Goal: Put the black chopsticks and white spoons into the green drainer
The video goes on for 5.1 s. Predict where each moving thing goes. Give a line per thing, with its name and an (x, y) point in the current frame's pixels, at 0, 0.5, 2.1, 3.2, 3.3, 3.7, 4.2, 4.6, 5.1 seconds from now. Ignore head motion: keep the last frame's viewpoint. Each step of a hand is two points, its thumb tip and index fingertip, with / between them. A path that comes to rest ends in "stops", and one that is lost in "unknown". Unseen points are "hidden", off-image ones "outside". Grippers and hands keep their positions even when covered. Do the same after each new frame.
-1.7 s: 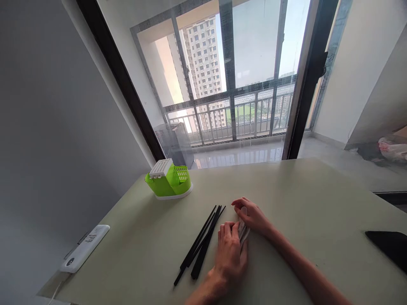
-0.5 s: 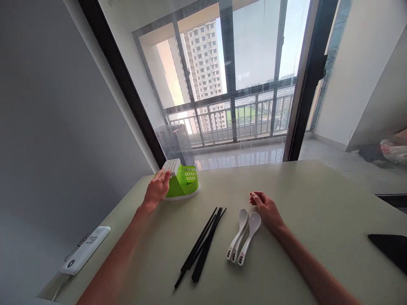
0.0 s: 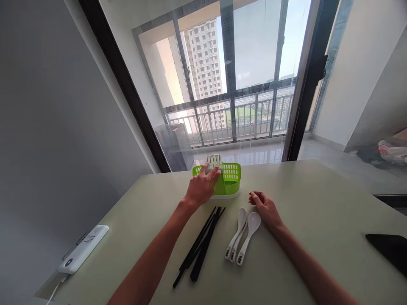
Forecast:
green plastic drainer: (218, 180) (234, 182) stops
pair of black chopsticks: (195, 247) (195, 247) (188, 221) (190, 212) (190, 213) (187, 166) (209, 168) (216, 167) (207, 166)
pair of black chopsticks: (205, 247) (205, 247) (205, 247) (205, 247) (205, 247) (205, 247) (205, 247) (205, 247) (205, 238)
left hand: (218, 174)/(219, 167) (234, 178)/(237, 169) (178, 230)/(183, 233) (196, 224)/(198, 221) (197, 226)/(199, 223) (191, 216)/(194, 215) (191, 214)/(195, 218) (195, 218)/(197, 224) (206, 244)/(201, 238)
right hand: (251, 193)/(249, 195) (255, 193)/(254, 185) (269, 192)/(273, 184) (182, 203)/(190, 208) (183, 200)/(190, 205) (202, 144)/(208, 151) (212, 150)/(219, 156) (217, 159)/(223, 159) (219, 155)/(226, 148)

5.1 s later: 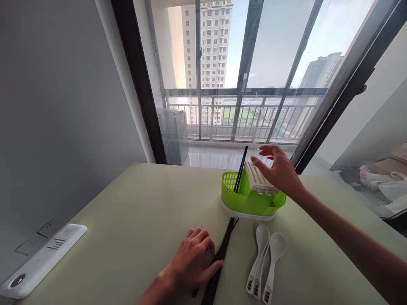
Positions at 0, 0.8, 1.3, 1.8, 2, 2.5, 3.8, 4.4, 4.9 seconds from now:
pair of black chopsticks: (220, 258) (204, 227) (203, 225) (206, 214) (205, 220) (211, 221) (241, 170) stops
pair of black chopsticks: (224, 249) (224, 249) (224, 249) (224, 249) (224, 249) (224, 249) (220, 255) (202, 219) (216, 226)
left hand: (220, 266)/(214, 257) (199, 231)/(197, 230) (194, 228)/(194, 232) (199, 228)/(205, 234) (204, 230)/(210, 240) (210, 234)/(218, 234) (224, 275)/(213, 251) (192, 227)/(193, 229) (207, 239)/(215, 246)
right hand: (252, 158)/(259, 149) (269, 252)/(254, 238) (253, 250)/(240, 243) (202, 209)/(201, 208) (197, 202)/(204, 219) (212, 198)/(216, 217) (233, 166)/(232, 156) (239, 201)/(233, 198) (211, 216)/(215, 233)

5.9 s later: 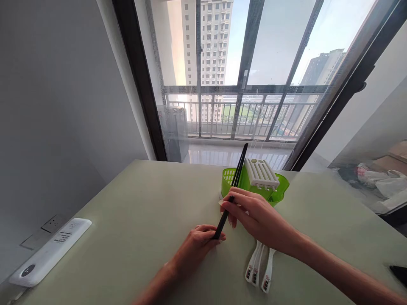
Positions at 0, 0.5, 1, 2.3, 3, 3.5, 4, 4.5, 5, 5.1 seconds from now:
pair of black chopsticks: (224, 218) (257, 145) (239, 169) (243, 164) stops
white soup spoon: (270, 264) (270, 264) (270, 264) (288, 246) (244, 174) (239, 184) stops
white soup spoon: (259, 263) (259, 263) (259, 263) (259, 263) (259, 263) (259, 263) (259, 263) (259, 250) (241, 252) (233, 253)
white soup spoon: (254, 258) (254, 258) (254, 258) (254, 258) (254, 258) (254, 258) (254, 258) (255, 246) (233, 249) (225, 251)
left hand: (219, 240)/(228, 238) (215, 233)/(215, 224) (214, 233)/(217, 233) (217, 233)/(218, 235) (216, 233)/(218, 235) (216, 232)/(218, 235) (216, 233)/(219, 236) (217, 233)/(219, 235) (218, 234)/(219, 235) (219, 237)/(217, 233)
right hand: (223, 204)/(230, 219) (269, 121)/(268, 134) (232, 150)/(235, 154) (293, 213)/(290, 222) (250, 175)/(248, 176) (248, 185)/(243, 188) (262, 200)/(252, 196) (261, 223)/(261, 225) (239, 224)/(246, 231) (232, 225)/(236, 232)

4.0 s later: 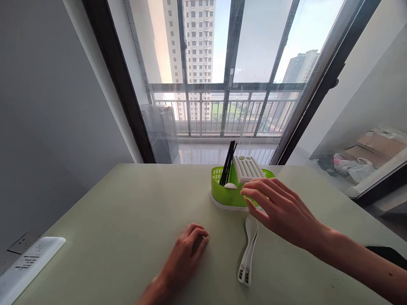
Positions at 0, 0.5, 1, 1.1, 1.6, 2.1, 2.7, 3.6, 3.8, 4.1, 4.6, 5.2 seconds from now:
white soup spoon: (251, 252) (250, 250) (232, 255) (224, 257) (217, 259) (245, 156) (214, 177) (267, 168) stops
white soup spoon: (247, 247) (246, 246) (224, 253) (216, 255) (196, 264) (195, 264) (196, 265) (196, 246) (212, 206) (229, 145) (216, 167) (258, 162)
left hand: (207, 239)/(210, 241) (208, 238)/(210, 240) (208, 239)/(210, 240) (210, 242)/(208, 238) (202, 233)/(202, 239) (201, 232)/(201, 240) (202, 232)/(201, 240) (200, 240)/(203, 253) (190, 225)/(201, 244) (191, 218)/(196, 235) (195, 223)/(199, 238) (197, 223)/(199, 238)
right hand: (250, 200)/(241, 197) (251, 222)/(252, 223) (230, 225)/(237, 232) (223, 227)/(228, 233) (217, 230)/(221, 238) (253, 146)/(258, 144) (219, 177)/(221, 183) (192, 252)/(196, 247) (216, 203)/(214, 190) (227, 139)/(229, 127) (213, 174)/(215, 172) (211, 168)/(212, 176)

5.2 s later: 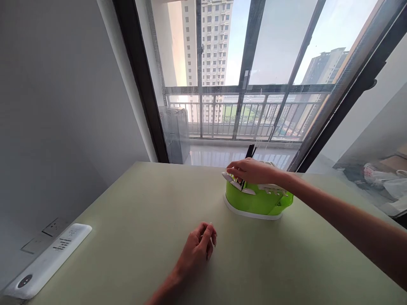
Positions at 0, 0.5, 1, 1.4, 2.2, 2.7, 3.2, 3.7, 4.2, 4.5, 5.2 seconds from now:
green plastic drainer: (258, 194) (271, 191) (301, 185) (306, 177) stops
left hand: (214, 224)/(215, 239) (213, 224)/(214, 239) (218, 227)/(216, 242) (220, 229)/(218, 244) (228, 211)/(215, 215) (227, 211)/(215, 214) (227, 210)/(215, 214) (227, 211)/(215, 214) stops
right hand: (229, 170)/(229, 178) (248, 161)/(253, 169) (280, 159)/(286, 164) (283, 178)/(288, 186) (251, 208)/(265, 218) (252, 208)/(266, 218) (252, 209)/(264, 218) (252, 208)/(264, 218) (251, 207)/(264, 218) (251, 207)/(263, 218) (269, 200)/(281, 213)

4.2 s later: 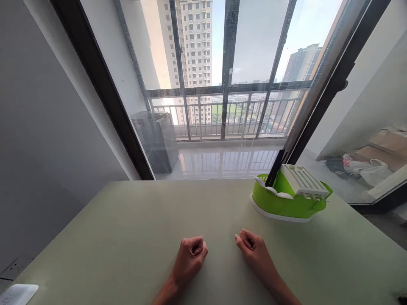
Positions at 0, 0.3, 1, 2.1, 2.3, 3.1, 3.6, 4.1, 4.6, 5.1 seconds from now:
green plastic drainer: (290, 195) (290, 195) (290, 195) (290, 195) (288, 194) (282, 193) (254, 198) (232, 202) (226, 205) (230, 205)
left hand: (207, 245)/(194, 254) (206, 245)/(194, 253) (205, 246)/(194, 255) (207, 244)/(194, 255) (207, 244)/(194, 254) (208, 244)/(195, 255) (208, 244)/(195, 254) (207, 245)/(195, 254) (204, 248)/(196, 257) (203, 186)/(197, 187)
right hand: (236, 236)/(250, 247) (236, 236)/(249, 247) (254, 225)/(267, 239) unknown

